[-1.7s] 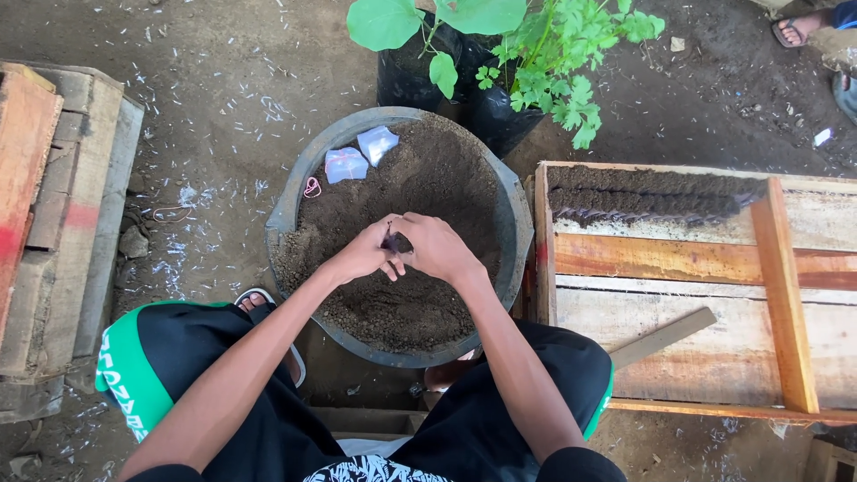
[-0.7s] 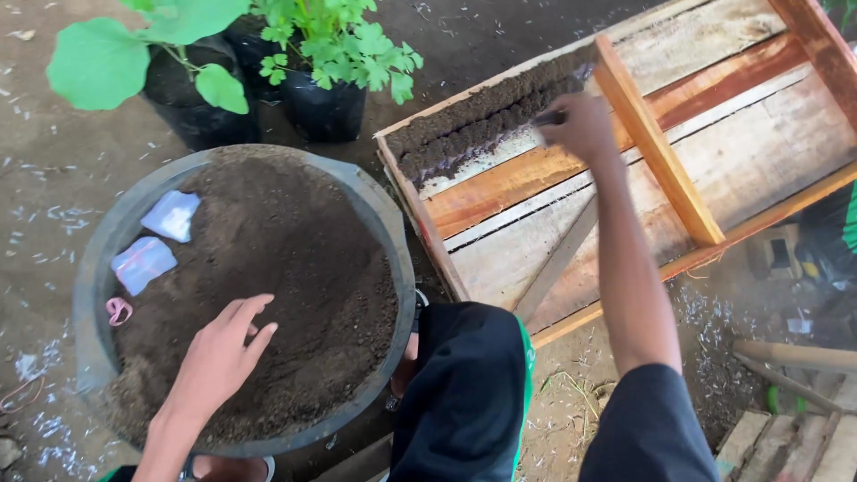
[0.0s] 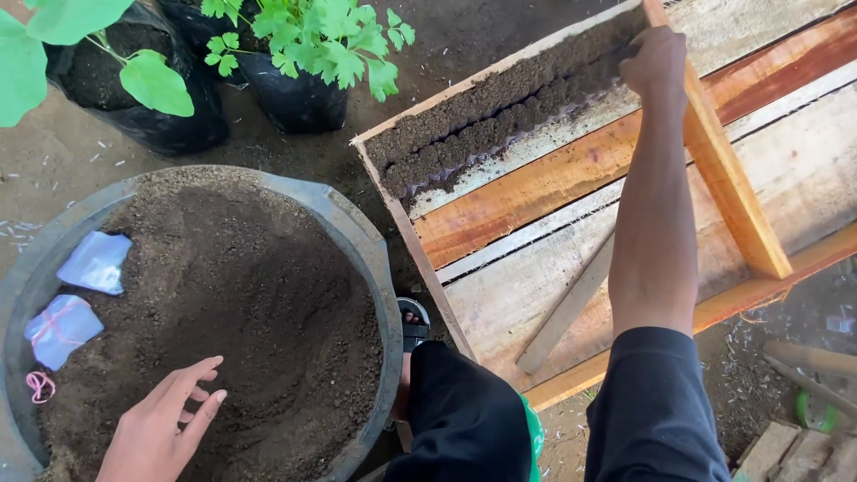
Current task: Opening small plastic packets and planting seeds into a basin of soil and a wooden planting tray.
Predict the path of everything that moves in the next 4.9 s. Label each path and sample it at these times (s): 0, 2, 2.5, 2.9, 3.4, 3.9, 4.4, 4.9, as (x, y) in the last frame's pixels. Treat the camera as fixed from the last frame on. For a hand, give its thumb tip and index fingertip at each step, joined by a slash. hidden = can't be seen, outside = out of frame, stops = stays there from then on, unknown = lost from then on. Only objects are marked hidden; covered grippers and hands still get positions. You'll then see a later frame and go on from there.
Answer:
flat wooden slat: (573, 300) (599, 92) (553, 117) (527, 132) (528, 127) (523, 129) (513, 133) (525, 124)
left hand: (219, 398)/(221, 354) (661, 77)/(631, 65) unknown
right hand: (638, 68)/(626, 60) (584, 91)/(597, 99) (579, 92)/(582, 97) (557, 108)/(563, 114) (529, 125)/(540, 128) (524, 126)/(533, 133) (540, 120)/(540, 125) (518, 125)/(526, 136)

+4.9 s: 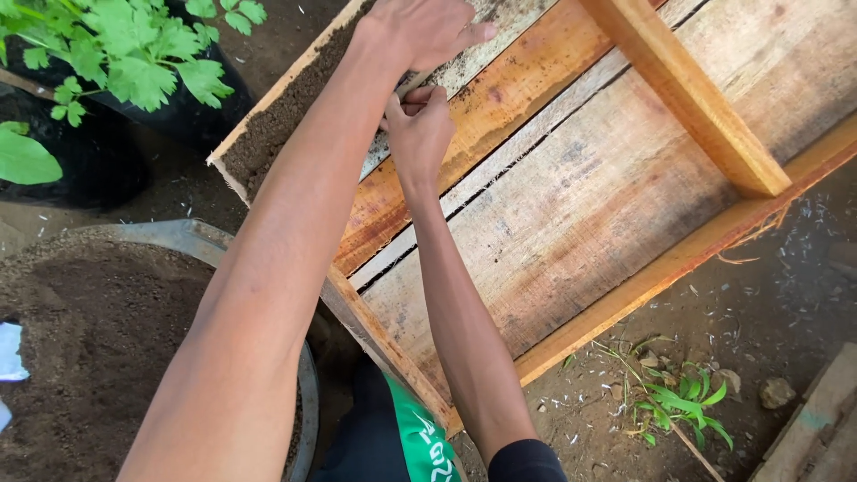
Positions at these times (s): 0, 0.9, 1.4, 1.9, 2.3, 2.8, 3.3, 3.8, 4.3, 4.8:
flat wooden slat: (404, 88) (509, 262) (499, 282) stops
left hand: (494, 32)/(434, 44) outside outside outside outside outside outside outside outside outside
right hand: (389, 95)/(404, 104) (565, 220)/(587, 218) (42, 432)/(21, 416) outside outside outside outside outside outside outside

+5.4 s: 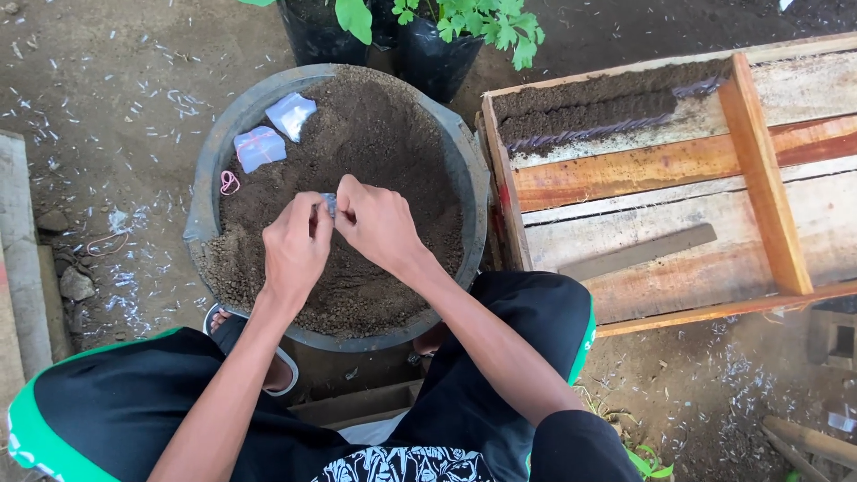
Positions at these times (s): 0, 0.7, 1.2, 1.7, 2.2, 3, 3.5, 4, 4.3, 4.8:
small clear plastic seedling bag: (328, 204) (318, 226) (330, 222) (336, 224) (323, 226) (319, 228) (318, 226) (312, 231) (295, 226) (313, 222)
left hand: (323, 208)/(324, 206) (301, 217)/(300, 221) (317, 213)/(317, 220) (331, 223)/(335, 224) (317, 216)/(325, 219) (333, 243)/(336, 237) (341, 244)/(347, 229) (325, 243)/(331, 242) (312, 238)/(312, 236) (329, 229)/(326, 223)
right hand: (346, 206)/(353, 210) (320, 226)/(342, 177) (339, 262)/(343, 245) (340, 224)/(326, 209) (335, 230)/(331, 225) (326, 251)/(331, 239) (323, 230)/(323, 236) (326, 194)/(321, 202) (340, 239)/(348, 204) (356, 239)/(351, 235)

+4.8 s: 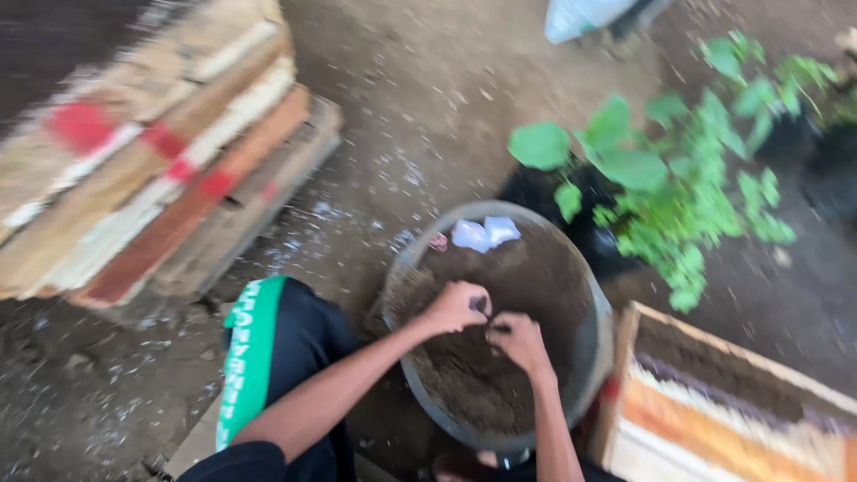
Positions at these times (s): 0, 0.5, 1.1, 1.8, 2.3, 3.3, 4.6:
small clear plastic seedling bag: (479, 305) (488, 315) (484, 302) (478, 313) (485, 327) (842, 461) hidden
left hand: (486, 318)/(488, 312) (484, 330)/(484, 325) (492, 321)/(501, 311) (478, 325)/(489, 315) (479, 341)/(500, 305) (505, 321)/(507, 300) (485, 349)/(488, 327)
right hand: (488, 338)/(486, 332) (509, 317)/(504, 302) (470, 334)/(482, 322) (501, 316)/(498, 297) (485, 344)/(485, 318) (831, 465)/(838, 468) (627, 289)/(629, 270)

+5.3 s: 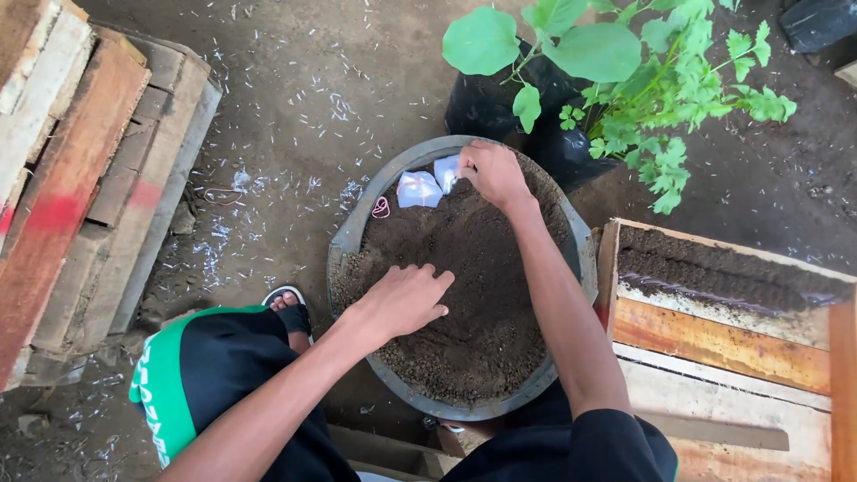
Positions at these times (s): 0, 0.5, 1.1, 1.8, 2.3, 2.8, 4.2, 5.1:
small clear plastic seedling bag: (462, 170) (481, 173) (496, 245) (467, 277) (478, 294) (485, 276) (459, 279) (462, 277)
flat empty clear plastic bag: hidden hidden (470, 256) (404, 250) (393, 242) stops
left hand: (444, 311)/(446, 280) (450, 261)/(453, 242) (463, 256)/(462, 254) (443, 269)/(437, 251) (475, 275)/(474, 275) (479, 278)/(476, 287) (453, 267)/(448, 277) (462, 272)/(466, 276)
right hand: (460, 170)/(468, 171) (491, 168)/(488, 171) (504, 252)/(502, 255) (474, 277)/(475, 296) (493, 303)/(493, 309) (489, 291)/(496, 306) (440, 309)/(441, 295) (465, 292)/(468, 278)

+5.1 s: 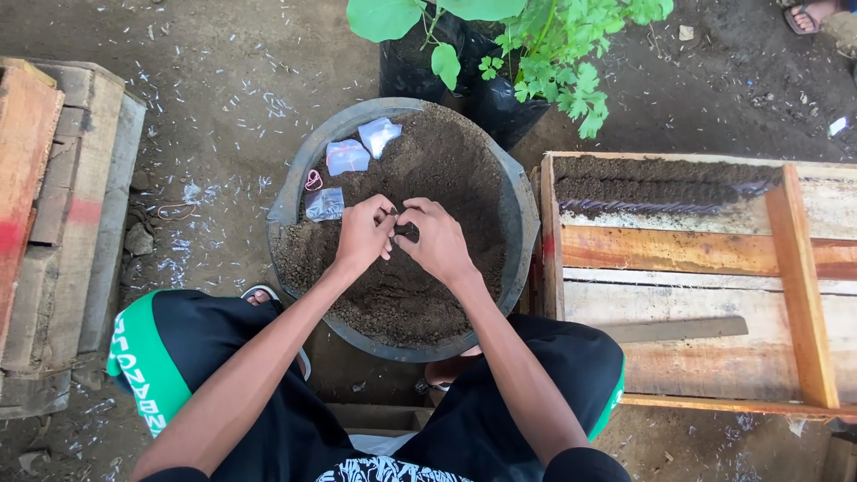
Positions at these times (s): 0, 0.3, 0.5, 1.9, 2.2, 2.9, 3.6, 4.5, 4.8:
small clear plastic seedling bag: (395, 224) (401, 224) (414, 223) (390, 240) (397, 241) (386, 228) (391, 238) (386, 230) (402, 243)
left hand: (392, 218)/(397, 221) (392, 219)/(397, 210) (409, 253)/(412, 219) (396, 254)/(401, 246) (402, 254)/(399, 252) (402, 239)/(404, 219) (399, 253)/(397, 236) (389, 240)/(404, 203) (395, 259)/(410, 210)
right hand: (403, 238)/(403, 224) (405, 232)/(408, 228) (399, 230)/(406, 224) (412, 239)/(408, 232) (410, 233)/(399, 223) (379, 258)/(398, 229) (403, 235)/(397, 224) (408, 242)/(400, 203) (406, 257)/(397, 232)

